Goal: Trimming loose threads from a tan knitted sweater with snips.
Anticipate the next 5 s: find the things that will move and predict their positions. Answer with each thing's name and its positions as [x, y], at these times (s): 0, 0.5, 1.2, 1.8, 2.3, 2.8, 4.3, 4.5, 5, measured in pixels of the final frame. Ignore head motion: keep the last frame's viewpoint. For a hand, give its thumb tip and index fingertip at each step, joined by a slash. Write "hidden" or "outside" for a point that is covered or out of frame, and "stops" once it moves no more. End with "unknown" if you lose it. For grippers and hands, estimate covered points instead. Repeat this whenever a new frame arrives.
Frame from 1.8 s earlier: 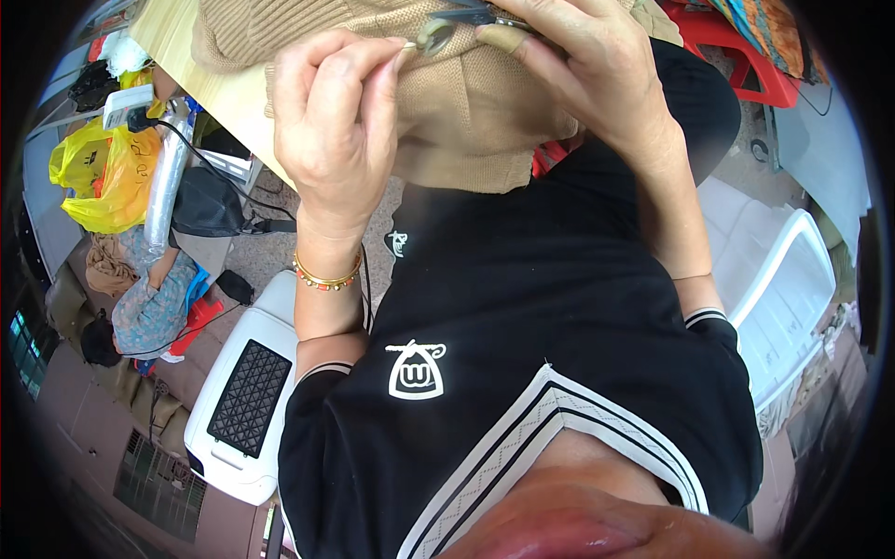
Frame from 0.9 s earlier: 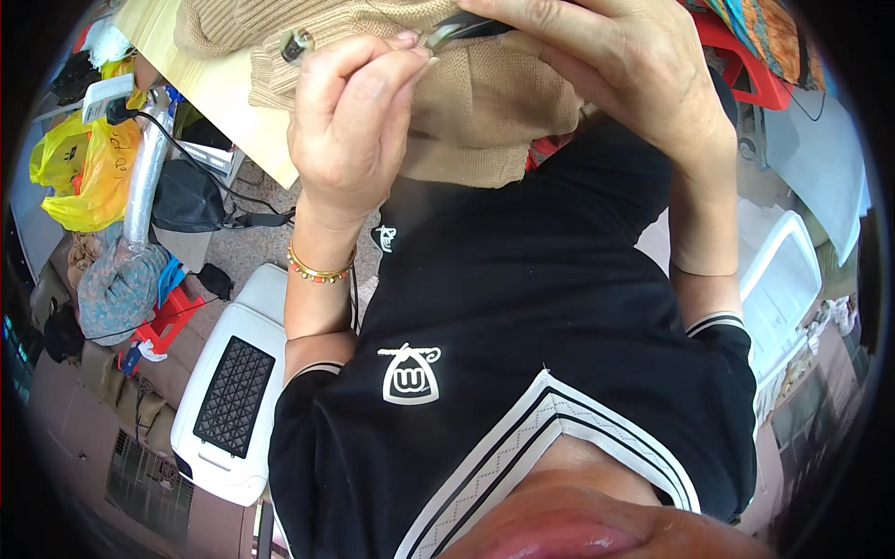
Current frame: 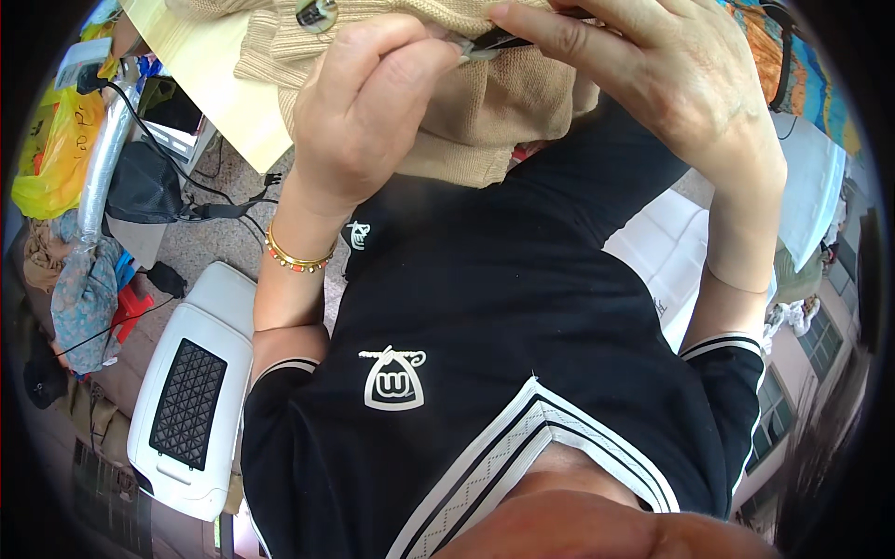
metal thread snips: [506, 38] [498, 39] [491, 46] [482, 61] [483, 61] [490, 40] [647, 77] [636, 67] [632, 81]
tan knitted sweater with buttons: [454, 91] [451, 96] [461, 89] [463, 93] [463, 94] [467, 86] [560, 66] [553, 68] [565, 69]
left hand: [432, 64]/[447, 47] [433, 55]/[440, 41] [439, 66]/[455, 52] [440, 77]/[450, 67] [420, 56]/[412, 39] [442, 24]/[428, 4] [554, 20]/outside [568, 42]/outside [561, 39]/[560, 5]
right hand: [576, 76]/[524, 20] [553, 70]/[513, 5] [514, 38]/outside [535, 92]/[506, 29] [511, 73]/[509, 17] [535, 77]/[504, 20] [606, 56]/[608, 33] [603, 40]/[587, 25] [608, 87]/[642, 43]

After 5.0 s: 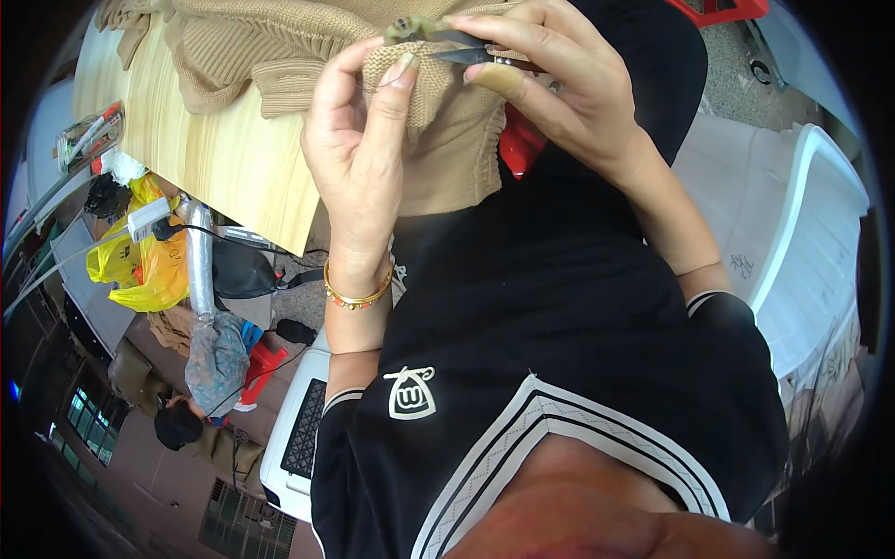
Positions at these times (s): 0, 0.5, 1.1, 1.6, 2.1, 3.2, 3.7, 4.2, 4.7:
metal thread snips: [487, 55] [478, 42] [486, 48] [489, 42] [478, 44] [508, 1] [424, 66] stops
tan knitted sweater with buttons: [420, 95] [419, 100] [427, 106] [428, 106] [432, 106] [406, 116] [398, 119] [403, 123] [409, 120]
left hand: [401, 71]/[389, 37] [408, 71]/[395, 40] [410, 76]/[402, 41] [412, 73]/[406, 40] [424, 81]/[417, 41] [345, 98]/[341, 55] [349, 91]/[332, 51] [388, 94]/[341, 51] [396, 97]/[349, 50]
right hand: [473, 77]/[459, 13] [480, 61]/[465, 0] [483, 68]/[463, 11] [483, 68]/[459, 8] [479, 61]/[462, 11] outside [441, 85]/[409, 35] [447, 80]/[408, 41] [435, 75]/[406, 28]

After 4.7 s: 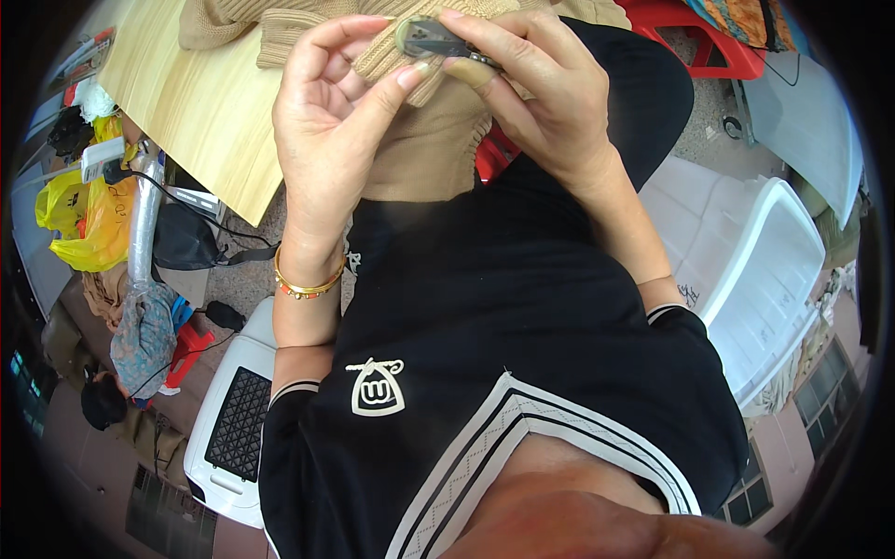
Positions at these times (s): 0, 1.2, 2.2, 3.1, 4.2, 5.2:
metal thread snips: [456, 48] [460, 36] [444, 36] [452, 36] outside [679, 157]
tan knitted sweater with buttons: [417, 98] [402, 90] [408, 95] [407, 98] outside hidden
left hand: [410, 73]/[378, 15] [364, 43]/[369, 26] [381, 39]/[384, 21] [376, 44]/[381, 27] [453, 78]/outside unknown
right hand: [455, 61]/[450, 8] [457, 47]/[454, 6] [459, 52]/[439, 4] [461, 52]/[450, 10] outside [625, 172]/[618, 99]

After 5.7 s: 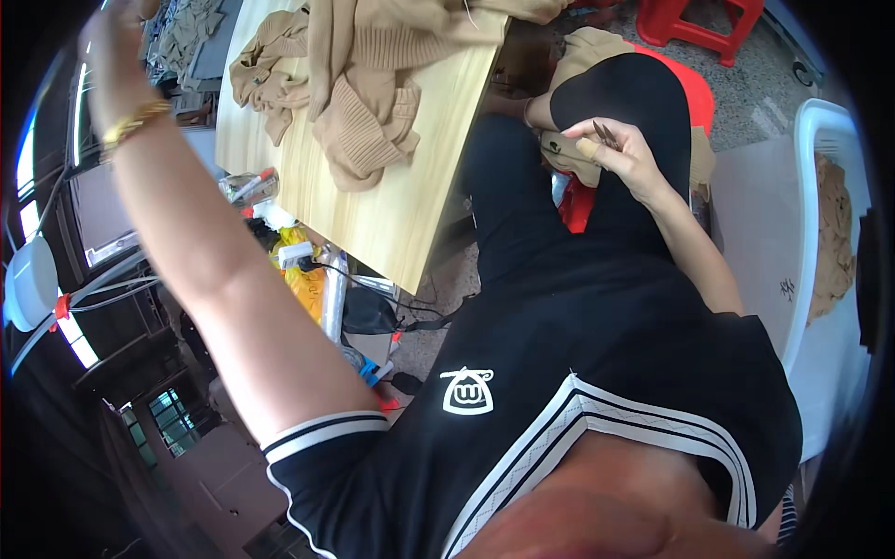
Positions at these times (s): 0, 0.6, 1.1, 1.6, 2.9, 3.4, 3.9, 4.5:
metal thread snips: [607, 137] [554, 165] [549, 175] [552, 186] [553, 164] [556, 171] [569, 146] [553, 133]
tan knitted sweater with buttons: hidden [239, 77] [306, 31] outside [317, 441] [405, 258] [346, 361] [443, 290]
right hand: [528, 208]/[505, 202] [538, 184]/[523, 179] [528, 189]/[519, 180] [536, 199]/[525, 187] [536, 179]/[521, 175] [552, 189]/[531, 186] [547, 166]/[532, 155] [534, 159]/[514, 147]

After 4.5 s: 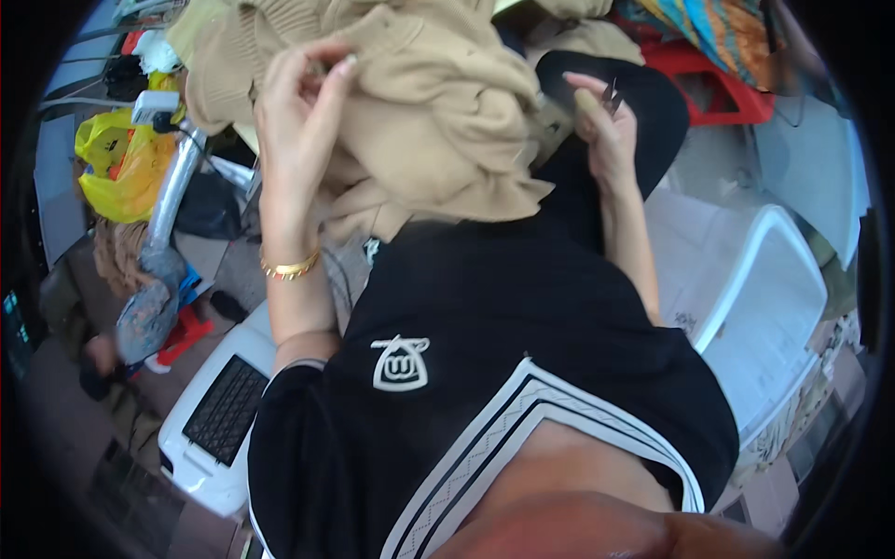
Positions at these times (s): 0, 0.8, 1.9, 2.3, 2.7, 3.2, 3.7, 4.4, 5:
metal thread snips: [611, 95] [613, 143] [419, 83] [394, 91] [394, 92] [392, 95] [418, 92] [454, 90] [446, 93]
tan knitted sweater with buttons: [413, 119] [424, 143] [406, 145] [397, 151] [399, 151] [405, 153] [382, 147] [395, 144] [398, 144]
left hand: [348, 61]/[341, 51] [329, 110]/[347, 100] [359, 117]/[355, 105] [362, 116]/[361, 102] [364, 115]/[364, 103] [371, 117]/[372, 103] [263, 96]/[266, 82] [368, 116]/[358, 94] [370, 126]/[363, 114]
right hand: [577, 97]/[568, 77] [587, 145]/[586, 138] [433, 100]/[401, 59] [414, 98]/[382, 71] [417, 100]/[380, 76] [414, 104]/[378, 86] [443, 61]/[419, 18] [457, 106]/[437, 54] [451, 108]/[436, 69]

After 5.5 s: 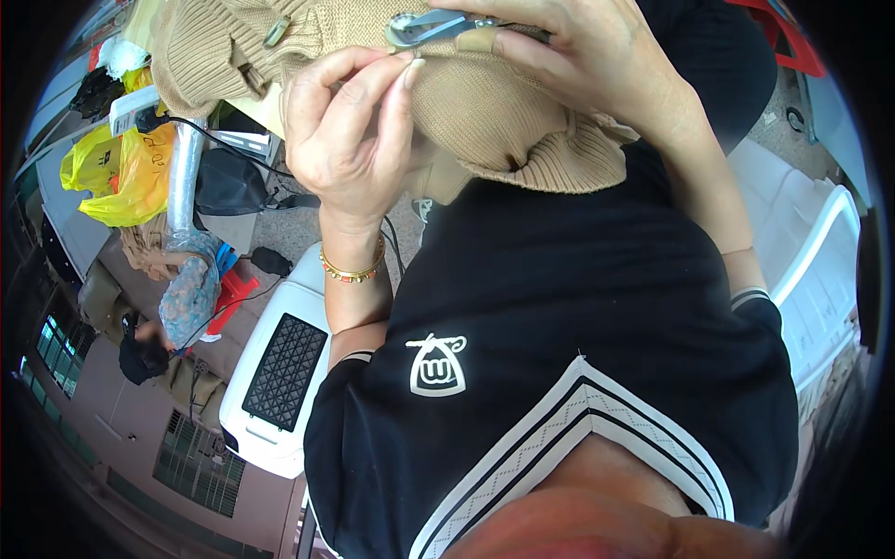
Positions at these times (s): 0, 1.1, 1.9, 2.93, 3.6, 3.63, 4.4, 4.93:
metal thread snips: [459, 24] [484, 17] outside [432, 3] [414, 8] [416, 7] [501, 5] [566, 13]
tan knitted sweater with buttons: [447, 91] [445, 81] [438, 75] [445, 84] [443, 85] [445, 85] [466, 76] [411, 76]
left hand: [411, 71]/[404, 54] [358, 7]/outside outside outside outside outside [372, 23]/outside [219, 82]/[194, 74]
right hand: [483, 42]/outside [492, 33]/outside [450, 3]/outside [465, 6]/outside [447, 2]/outside [451, 1]/outside outside [547, 37]/outside

